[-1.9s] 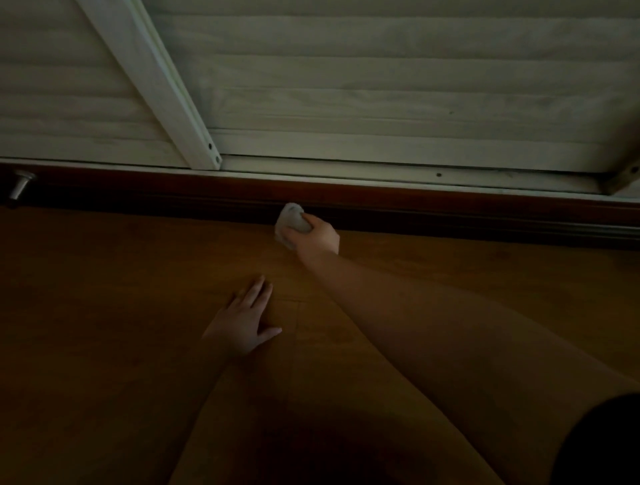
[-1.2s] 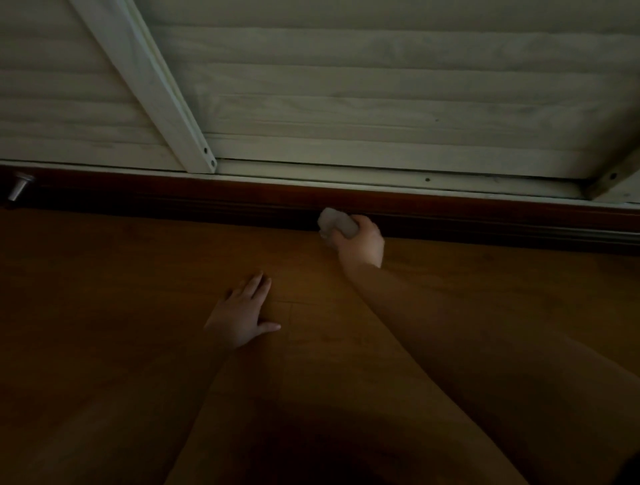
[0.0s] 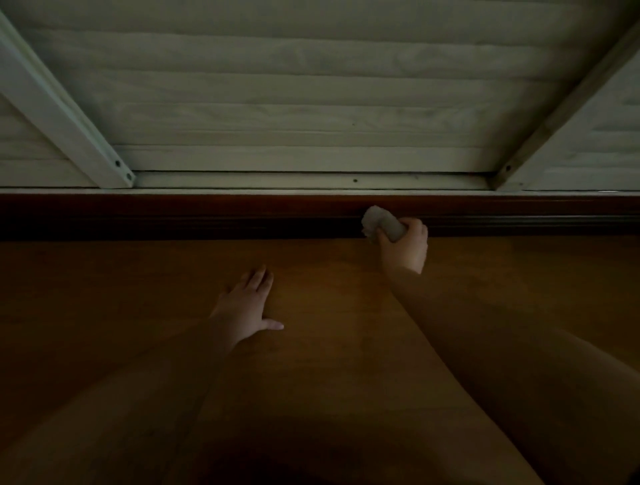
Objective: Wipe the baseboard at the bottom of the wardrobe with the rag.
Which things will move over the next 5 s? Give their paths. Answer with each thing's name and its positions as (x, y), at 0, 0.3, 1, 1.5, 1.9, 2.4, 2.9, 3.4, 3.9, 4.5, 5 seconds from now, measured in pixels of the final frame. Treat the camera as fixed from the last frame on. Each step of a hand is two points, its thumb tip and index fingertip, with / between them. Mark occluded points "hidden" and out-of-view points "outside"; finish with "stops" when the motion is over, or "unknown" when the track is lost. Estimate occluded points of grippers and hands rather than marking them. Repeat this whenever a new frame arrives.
gray rag: (381, 222) (312, 221) (377, 217) (462, 219) (450, 227) (375, 236) (392, 247) outside hidden hidden hidden
left hand: (283, 325)/(270, 269) (284, 325)/(272, 268) (324, 313)/(310, 265) (349, 328)/(351, 273) (332, 312)/(340, 262) (317, 322)/(321, 274) (321, 289)/(325, 249) (503, 286)/(463, 159) unknown
right hand: (380, 230)/(399, 221) (312, 232)/(327, 215) (379, 226)/(393, 211) (461, 231)/(481, 218) (437, 236)/(453, 226) (369, 241)/(382, 227) (381, 258)/(398, 238) outside unknown

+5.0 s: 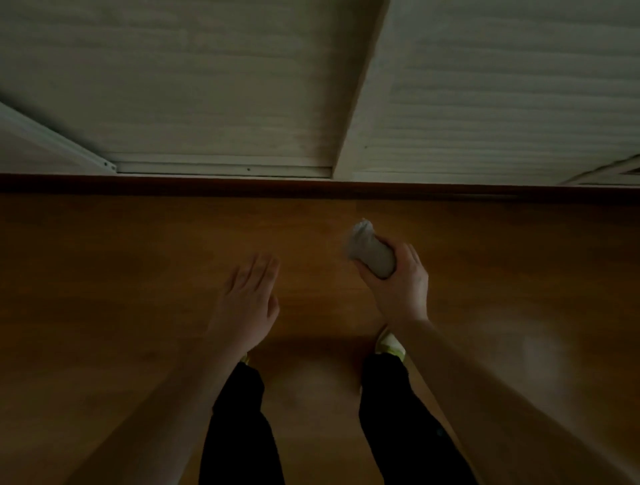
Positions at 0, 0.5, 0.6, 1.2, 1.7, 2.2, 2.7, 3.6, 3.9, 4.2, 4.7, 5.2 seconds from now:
gray rag: (370, 249) (410, 258) (405, 253) (376, 236) (332, 221) (303, 211) (326, 202) (315, 204) (321, 202) (348, 200) (374, 205) (304, 196)
left hand: (276, 294)/(274, 257) (331, 288)/(327, 258) (324, 290)/(320, 257) (318, 281)/(311, 253) (308, 257)/(298, 232) (313, 264)/(297, 234) (312, 263)/(297, 233) (309, 265)/(302, 235) (309, 259)/(301, 235) (314, 267)/(307, 233) (318, 264)/(310, 230) (319, 263)/(310, 231)
right hand: (355, 262)/(377, 240) (400, 268)/(413, 249) (393, 264)/(407, 246) (369, 246)/(379, 229) (327, 230)/(337, 214) (302, 217)/(306, 205) (326, 207)/(335, 198) (313, 210)/(324, 198) (320, 205)/(331, 197) (347, 204)/(358, 196) (370, 210)/(382, 203) (304, 200)/(313, 191)

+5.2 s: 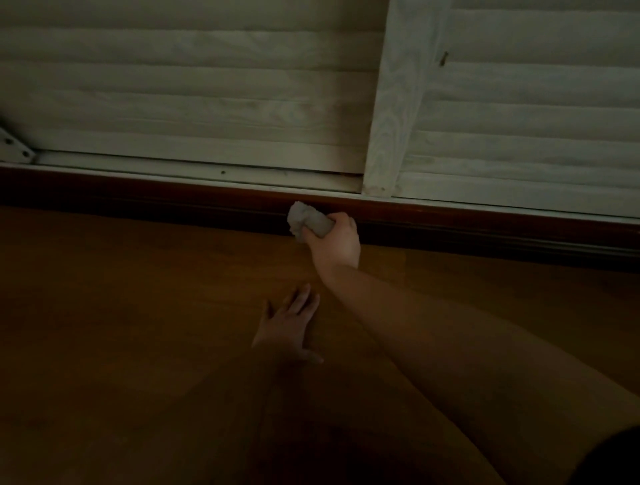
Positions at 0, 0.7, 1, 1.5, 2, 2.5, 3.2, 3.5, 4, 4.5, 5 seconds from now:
gray rag: (308, 220) (423, 229) (483, 237) (504, 242) (481, 270) (549, 266) (485, 261) (543, 256) (617, 268) (486, 256) (606, 252)
left hand: (324, 359)/(317, 292) (349, 340)/(340, 282) (391, 354)/(387, 290) (413, 344)/(400, 288) (442, 352)/(433, 284) (441, 350)/(435, 282) (443, 349)/(435, 283) (442, 350)/(435, 282) (444, 350)/(436, 282) (467, 354)/(454, 291) (467, 354)/(453, 292)
right hand: (306, 227)/(326, 216) (421, 236)/(444, 228) (482, 242)/(506, 238) (501, 251)/(526, 235) (478, 277)/(496, 264) (548, 276)/(570, 268) (482, 269)/(500, 256) (541, 263)/(563, 252) (612, 276)/outside (486, 263)/(502, 250) (601, 258)/(625, 254)

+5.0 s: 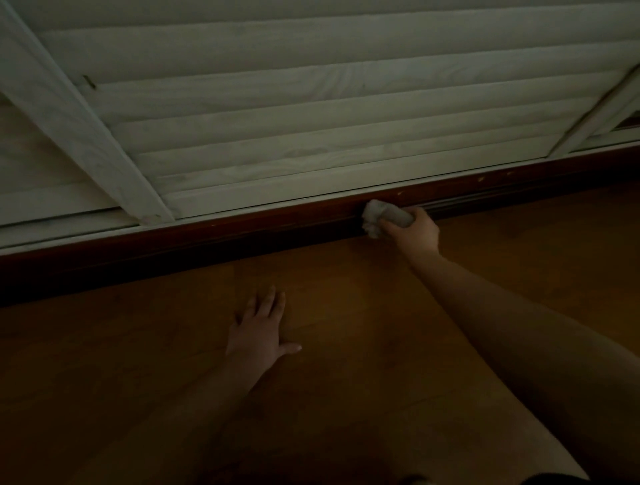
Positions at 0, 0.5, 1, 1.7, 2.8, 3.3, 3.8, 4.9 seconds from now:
gray rag: (385, 216) (435, 234) (467, 214) (369, 243) (370, 232) (499, 196) (377, 216) (382, 252)
left hand: (302, 345)/(282, 289) (322, 332)/(308, 280) (332, 339)/(329, 280) (333, 339)/(328, 281) (332, 338)/(329, 281) (331, 339)/(329, 281) (331, 339)/(329, 282) (250, 323)/(250, 228)
right hand: (381, 222)/(399, 213) (433, 240)/(450, 232) (463, 220)/(479, 215) (364, 256)/(374, 235) (360, 243)/(372, 225) (491, 208)/(507, 194) (364, 229)/(378, 209) (364, 272)/(389, 227)

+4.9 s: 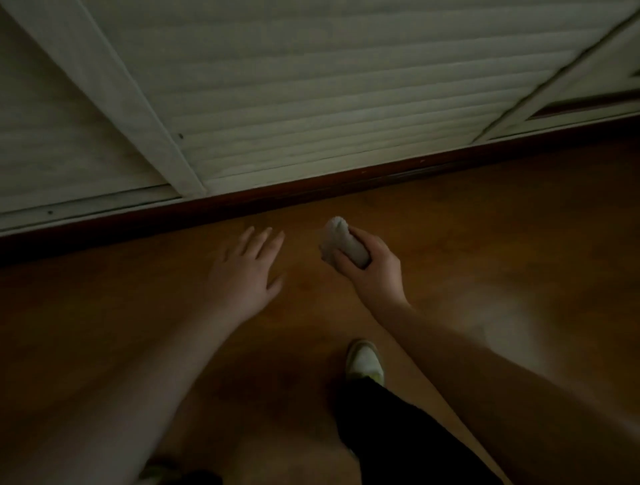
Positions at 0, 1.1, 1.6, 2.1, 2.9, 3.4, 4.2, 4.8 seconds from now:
gray rag: (343, 243) hidden hidden outside outside (583, 164) (396, 197) (444, 174)

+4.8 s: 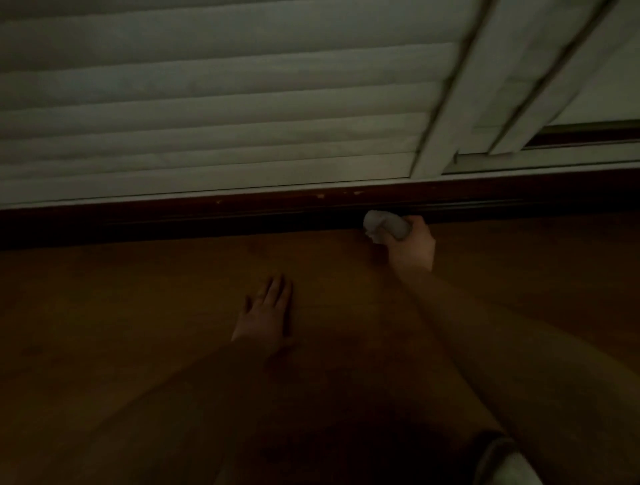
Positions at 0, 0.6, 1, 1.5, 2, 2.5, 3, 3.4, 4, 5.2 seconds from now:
gray rag: (385, 225) (305, 236) (296, 226) (413, 221) (438, 209) (311, 221) (325, 216) (422, 208) (457, 240) (505, 226)
left hand: (306, 337)/(287, 277) (299, 333)/(291, 277) (300, 336)/(288, 279) (301, 336)/(296, 274) (302, 336)/(297, 273) (301, 335)/(291, 274) (301, 336)/(292, 273) (304, 328)/(302, 268) (371, 337)/(366, 271) (396, 330)/(377, 272)
right hand: (382, 230)/(400, 221) (299, 246)/(323, 224) (292, 233)/(314, 217) (410, 229)/(429, 215) (430, 218)/(455, 205) (303, 230)/(321, 209) (322, 219)/(340, 212) (423, 211)/(442, 207) (448, 248)/(471, 236) (499, 237)/(515, 214)

